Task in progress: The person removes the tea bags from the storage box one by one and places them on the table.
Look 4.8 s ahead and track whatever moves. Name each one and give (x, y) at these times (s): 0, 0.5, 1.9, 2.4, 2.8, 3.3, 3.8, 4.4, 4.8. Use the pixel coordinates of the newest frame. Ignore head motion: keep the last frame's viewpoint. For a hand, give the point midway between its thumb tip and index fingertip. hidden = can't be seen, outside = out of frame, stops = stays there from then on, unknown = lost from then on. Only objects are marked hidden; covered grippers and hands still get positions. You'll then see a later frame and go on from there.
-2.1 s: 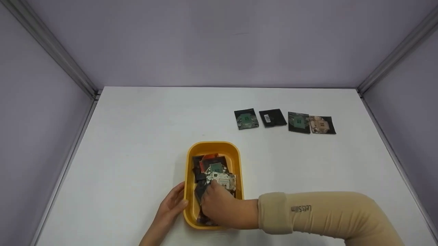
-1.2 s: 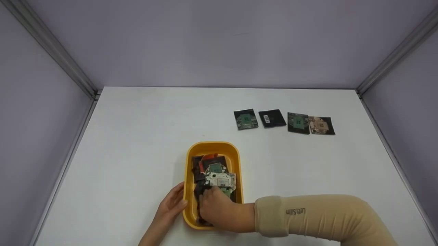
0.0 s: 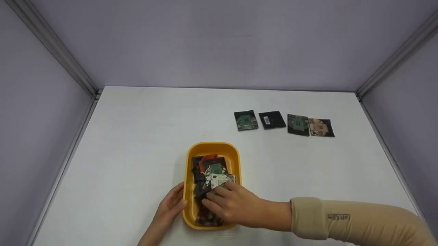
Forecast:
green and black tea bag with yellow flowers: (224, 187) (235, 178) (310, 143) (338, 137) (346, 131) (344, 130) (341, 126) (343, 131) (344, 131)
right hand: (210, 203) (232, 184) (318, 143) (342, 135) (353, 133) (352, 131) (346, 131) (344, 137) (342, 137)

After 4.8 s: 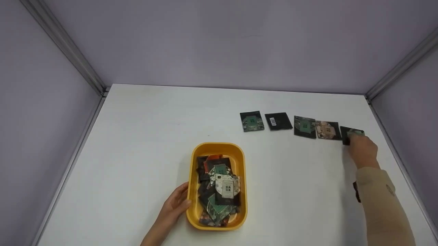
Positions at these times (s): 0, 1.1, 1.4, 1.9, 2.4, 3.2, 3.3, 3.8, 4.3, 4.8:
white and black tea bag: (228, 189) (228, 189) (228, 189) (228, 189) (228, 189) (220, 182) (221, 181) (227, 181) (226, 181) (219, 169)
right hand: (350, 140) (305, 133) (288, 138) (265, 150) (243, 168) (226, 193) (227, 194) (223, 192) (219, 193) (215, 179)

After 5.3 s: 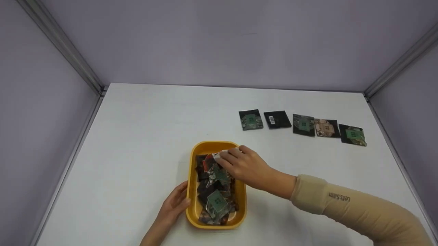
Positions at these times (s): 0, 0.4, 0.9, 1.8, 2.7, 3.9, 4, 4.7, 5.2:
white and black tea bag: (223, 154) (236, 141) (250, 137) (251, 138) stops
green and black tea bag: (217, 203) (217, 203) (217, 203) (217, 203) (217, 203) (217, 203) (217, 203) (206, 198) (204, 199)
right hand: (223, 159) (241, 143) (256, 136) (253, 141) (254, 142) (220, 178) (216, 184) (212, 205) (213, 210)

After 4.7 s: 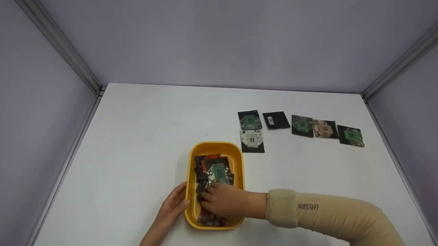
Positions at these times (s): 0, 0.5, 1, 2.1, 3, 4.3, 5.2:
green and black tea bag: (205, 199) (204, 200) hidden (236, 167) (272, 144) (274, 140) (275, 140)
right hand: (210, 206) (212, 211) (209, 209) (237, 171) (275, 143) (274, 145) (266, 150)

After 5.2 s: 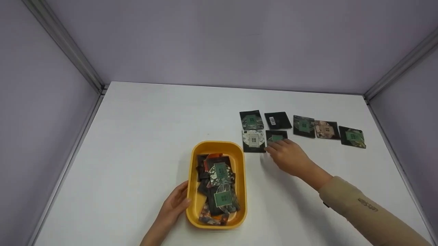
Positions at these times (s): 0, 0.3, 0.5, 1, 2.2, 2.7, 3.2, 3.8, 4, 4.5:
green and black tea bag with white flowers: (220, 170) (220, 170) (220, 170) (220, 170) (214, 171) hidden hidden (220, 159) (223, 159) (248, 148)
right hand: (267, 150) (259, 148) (250, 147) (226, 157) (219, 174) (216, 176) (213, 165) (221, 158) (229, 156) (255, 148)

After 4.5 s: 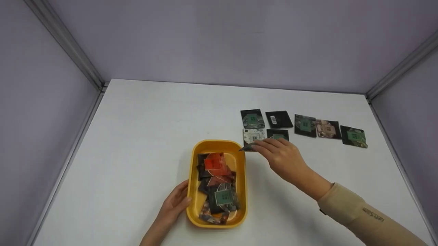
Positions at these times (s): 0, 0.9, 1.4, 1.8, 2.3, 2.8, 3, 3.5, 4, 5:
green and black tea bag with white flowers: (249, 147) (294, 140) (304, 139) (300, 142) (304, 142) stops
right hand: (256, 147) (299, 140) (309, 140) (301, 145) (298, 148) (297, 148) (294, 147) (274, 142) (244, 141) (213, 163)

